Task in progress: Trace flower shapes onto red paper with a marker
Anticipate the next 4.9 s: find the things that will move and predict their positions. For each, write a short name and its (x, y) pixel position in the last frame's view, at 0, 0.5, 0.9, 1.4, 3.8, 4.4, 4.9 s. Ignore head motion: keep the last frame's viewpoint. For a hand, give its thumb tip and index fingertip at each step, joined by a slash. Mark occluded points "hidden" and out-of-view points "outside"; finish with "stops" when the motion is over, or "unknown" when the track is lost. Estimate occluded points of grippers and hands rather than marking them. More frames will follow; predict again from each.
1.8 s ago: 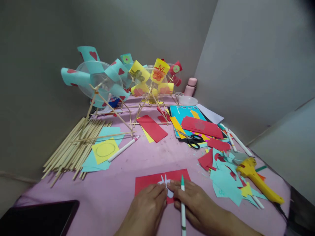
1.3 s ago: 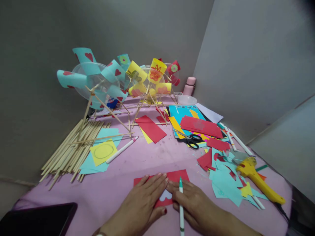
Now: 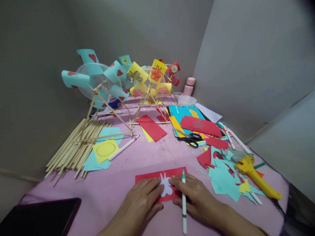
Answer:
red paper rectangle: (161, 186) (161, 186) (160, 189) (162, 188) (156, 191) (157, 191) (164, 196)
pale butterfly-shaped paper cutout: (165, 186) (164, 186) (164, 187) (166, 187) (188, 172) stops
white marker with green tip: (184, 201) (178, 195) (179, 195) (178, 196) (200, 189) stops
left hand: (161, 205)/(165, 190) (143, 188)/(140, 172) (142, 183)/(138, 188) (155, 191)/(158, 189) (142, 198)/(147, 189) (133, 184)/(132, 170) (146, 206)/(158, 191)
right hand: (175, 200)/(168, 184) (171, 195)/(169, 190) (171, 195)/(169, 190) (168, 200)/(169, 187) (190, 169)/(189, 170) stops

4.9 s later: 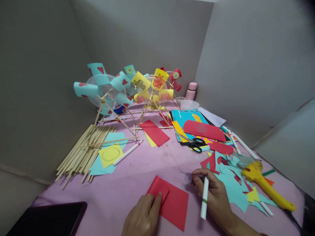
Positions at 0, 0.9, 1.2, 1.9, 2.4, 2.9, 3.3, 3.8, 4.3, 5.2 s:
red paper rectangle: (167, 202) (158, 197) (157, 200) (162, 201) (166, 202) (166, 196) stops
pale butterfly-shaped paper cutout: (190, 178) (193, 176) (193, 176) (202, 170) (201, 171) (176, 190) (165, 197) (169, 196) (171, 196) (171, 195)
white marker with green tip: (205, 197) (208, 196) (207, 195) (217, 190) (217, 191) (189, 208) (186, 215) (193, 212) (190, 214) (191, 217)
left hand: (150, 212)/(162, 197) (131, 189)/(130, 175) (136, 189)/(136, 183) unknown
right hand: (193, 176)/(192, 177) (197, 175)/(195, 174) (195, 174)/(195, 173) (205, 169)/(206, 169) (204, 170)/(204, 169) (186, 198)/(177, 190) (174, 229)/(171, 204) (182, 215)/(178, 199) (177, 227)/(176, 206) (178, 225)/(176, 208)

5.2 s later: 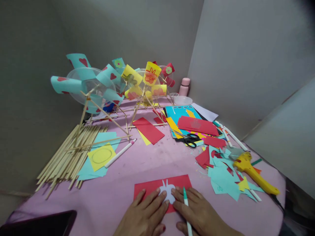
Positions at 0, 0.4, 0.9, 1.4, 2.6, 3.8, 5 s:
white marker with green tip: (188, 213) (195, 210) (189, 216) (189, 216) (188, 210) (187, 214) (189, 217)
left hand: (162, 220)/(169, 203) (160, 221)/(168, 203) (150, 233)/(159, 215) (145, 228)/(150, 213) (159, 215)/(165, 202) (160, 215)/(165, 203) (149, 210)/(158, 196)
right hand: (175, 223)/(173, 206) (185, 211)/(178, 202) (178, 218)/(174, 212) (178, 218)/(174, 213) (177, 214)/(175, 207) (174, 222)/(172, 209) (181, 217)/(172, 212)

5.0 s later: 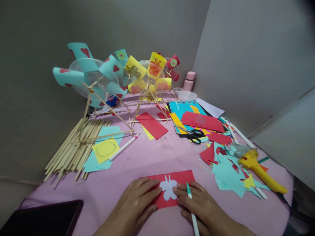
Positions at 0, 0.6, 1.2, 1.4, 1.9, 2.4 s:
red paper rectangle: (167, 190) (166, 192) (143, 180) (143, 165) (149, 148) (158, 147)
white marker with green tip: (192, 210) (193, 212) (193, 209) (192, 200) (183, 174) (183, 174)
left hand: (153, 202)/(162, 190) (154, 192)/(154, 180) (135, 173)/(127, 181) (126, 165)/(121, 171) (132, 151)/(126, 154) (159, 150)/(159, 148)
right hand: (185, 210)/(175, 205) (185, 209)/(176, 206) (184, 204)/(178, 202) (187, 192)/(179, 190) (189, 169)/(177, 157) (170, 141)/(171, 155)

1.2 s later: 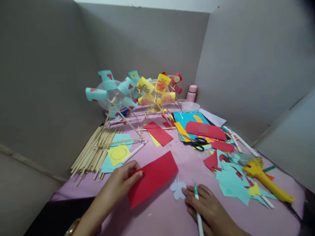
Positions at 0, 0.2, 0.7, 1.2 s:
red paper rectangle: (153, 178) (153, 164) (158, 149) (165, 150)
white marker with green tip: (198, 211) (197, 202) (188, 179) (188, 179)
left hand: (146, 171)/(139, 179) (140, 162)/(135, 168) (147, 149)/(140, 153) (166, 151)/(166, 151)
right hand: (190, 206)/(184, 204) (193, 195)/(184, 193) (193, 173)/(182, 162) (175, 145)/(177, 159)

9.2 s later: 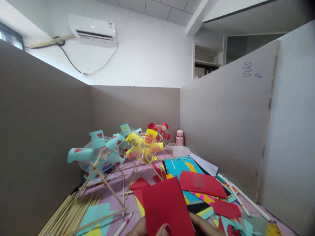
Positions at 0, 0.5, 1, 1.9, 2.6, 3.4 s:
red paper rectangle: hidden hidden (158, 217) (175, 221) (172, 207) (154, 199)
black-handled scissors: hidden hidden (190, 206) hidden hidden (197, 213)

